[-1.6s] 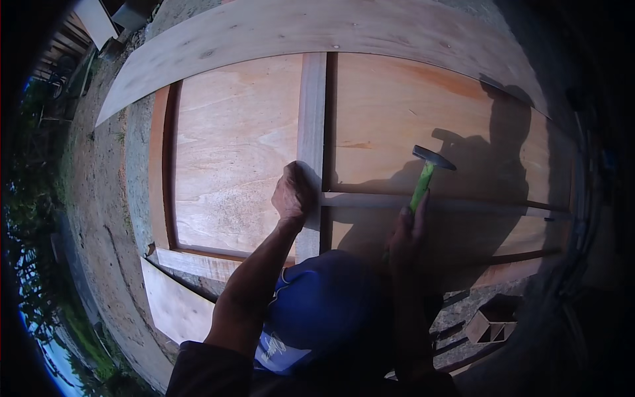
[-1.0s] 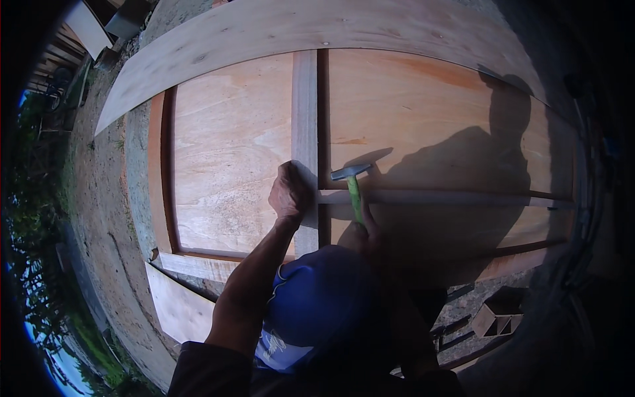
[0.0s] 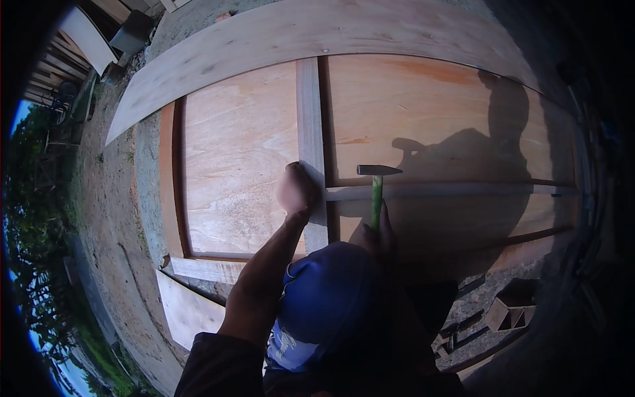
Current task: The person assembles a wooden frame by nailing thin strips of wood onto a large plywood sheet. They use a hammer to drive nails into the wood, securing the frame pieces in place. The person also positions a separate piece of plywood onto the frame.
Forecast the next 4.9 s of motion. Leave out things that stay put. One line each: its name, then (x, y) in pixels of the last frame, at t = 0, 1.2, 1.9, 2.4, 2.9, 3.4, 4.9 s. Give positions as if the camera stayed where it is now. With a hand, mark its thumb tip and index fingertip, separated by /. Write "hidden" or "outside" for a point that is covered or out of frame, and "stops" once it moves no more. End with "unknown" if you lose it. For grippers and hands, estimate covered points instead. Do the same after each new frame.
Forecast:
green-handled hammer: (377, 194) (415, 205) (424, 217) (432, 223) (341, 232) (335, 230) (344, 232)
left hand: (301, 167)/(299, 168) (290, 198)/(294, 199) (335, 201)/(332, 199) (332, 195)/(327, 191) (333, 195)/(332, 189) (330, 191)/(333, 191) (332, 196)/(352, 176)
right hand: (366, 229)/(373, 210) (396, 228)/(403, 227) (399, 230)/(403, 234) (405, 231)/(411, 235) (320, 238)/(314, 234) (307, 242)/(327, 236) (316, 238)/(334, 232)

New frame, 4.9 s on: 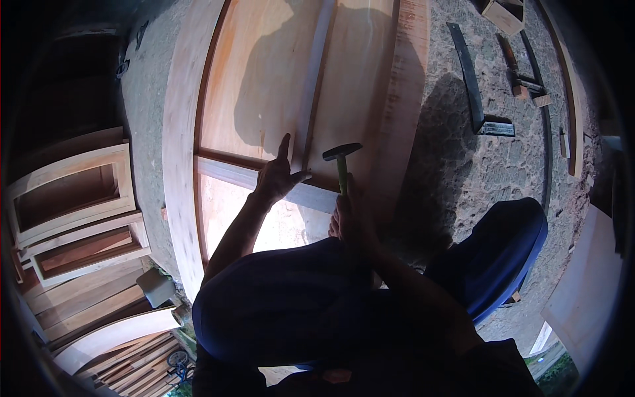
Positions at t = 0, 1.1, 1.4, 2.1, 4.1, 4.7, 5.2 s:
green-handled hammer: (342, 172) (351, 148) (346, 152) (352, 145) (332, 177) (334, 172) (325, 185)
left hand: (307, 172)/(296, 148) (308, 169)/(296, 165) (305, 170)/(295, 166) (306, 171)/(296, 165) (295, 181)/(294, 180) stops
right hand: (336, 202)/(343, 181) (345, 183)/(349, 161) (342, 184)/(347, 160) (339, 191)/(339, 170) (339, 197)/(339, 174) (339, 196)/(339, 174) (331, 197)/(332, 178)

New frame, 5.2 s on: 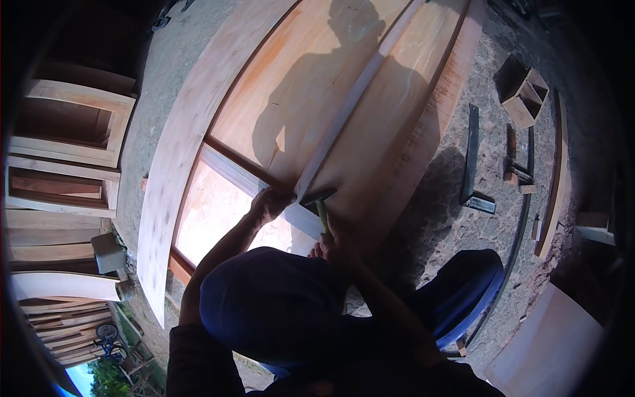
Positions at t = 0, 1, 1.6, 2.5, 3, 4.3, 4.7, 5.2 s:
green-handled hammer: (322, 213) (538, 254) hidden hidden hidden hidden hidden hidden
left hand: (295, 198)/(292, 197) (486, 220)/(472, 208) unknown
right hand: (326, 226)/(329, 209) (493, 327)/(515, 287) unknown

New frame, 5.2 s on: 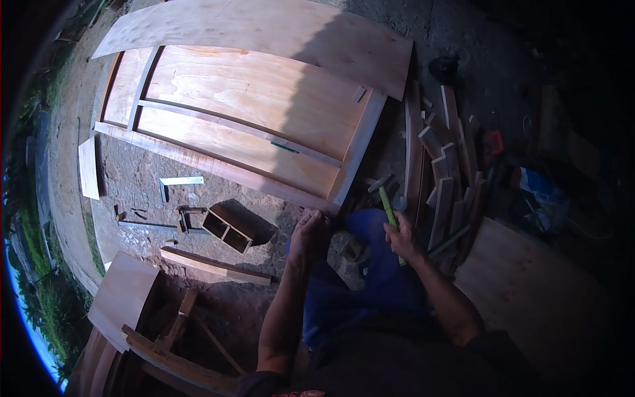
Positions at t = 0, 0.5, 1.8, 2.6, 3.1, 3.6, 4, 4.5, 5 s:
green-handled hammer: (387, 205) (348, 137) (349, 145) (345, 145) (343, 134) (344, 144) (342, 143) (335, 138) (340, 147)
left hand: (316, 212)/(322, 214) (313, 158)/(316, 159) (335, 159)/(337, 162) (337, 162)/(337, 166) (337, 162)/(338, 166) (336, 163)/(331, 165) (338, 161)/(318, 170) (337, 162)/(324, 170) (338, 162)/(325, 169)
right hand: (386, 225)/(387, 215) (350, 154)/(349, 149) (360, 151)/(351, 140) (359, 150)/(349, 141) (356, 140)/(346, 129) (359, 148)/(347, 140) (357, 146)/(345, 139) (351, 139)/(341, 134) (353, 147)/(340, 144)

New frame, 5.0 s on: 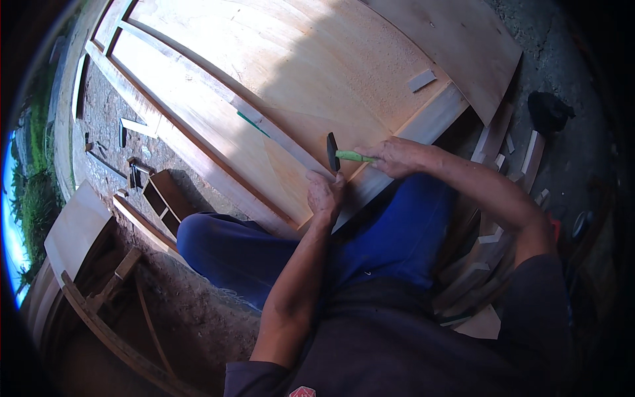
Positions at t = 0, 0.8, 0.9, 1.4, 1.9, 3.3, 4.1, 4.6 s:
green-handled hammer: (350, 156) (338, 99) (346, 112) (338, 120) (351, 154) (350, 101) (295, 113) (282, 117)
left hand: (340, 175)/(316, 177) (341, 186)/(333, 191) (342, 188)/(331, 193) (339, 188)/(324, 192) (342, 187)/(328, 190) (342, 189)/(329, 193) (289, 122)/(315, 126) (300, 165)/(313, 164)
right hand: (373, 165)/(353, 149) (370, 150)/(352, 135) (374, 159)/(356, 144) (369, 132)/(350, 112) (364, 150)/(346, 126) (374, 143)/(358, 118) (308, 161)/(311, 156) (296, 156)/(302, 148)

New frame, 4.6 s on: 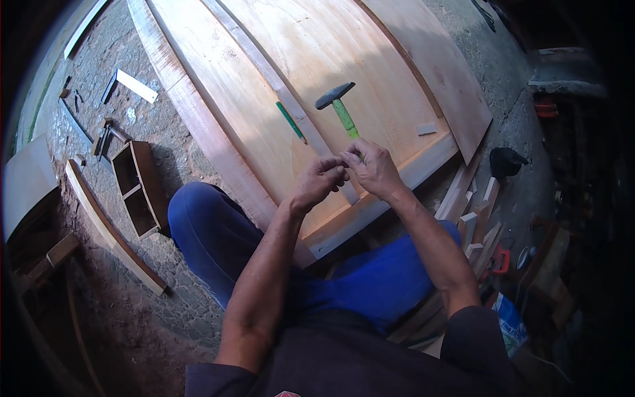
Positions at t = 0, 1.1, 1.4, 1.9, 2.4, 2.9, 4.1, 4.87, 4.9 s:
green-handled hammer: (344, 117) (369, 205) (395, 159) (376, 155) (369, 141) (290, 146) (412, 208) (392, 180) (394, 181)
green pencil: (291, 121) (291, 121) (290, 122) (288, 141) (275, 134) (267, 143) hidden hidden hidden
left hand: (344, 164)/(350, 169) (343, 133)/(344, 127) (289, 138)/(291, 132) (276, 147)/(286, 139) (271, 150)/(270, 148) (268, 152)/(266, 152) (347, 194)/(353, 194) (362, 201)/(362, 194) (361, 202)/(362, 193)
right hand: (347, 154)/(349, 150) (373, 209)/(384, 207) (387, 168)/(392, 175) (372, 165)/(376, 172) (365, 156)/(366, 164) (292, 164)/(299, 160) (392, 220)/(396, 221) (379, 199)/(383, 197) (381, 199)/(385, 196)

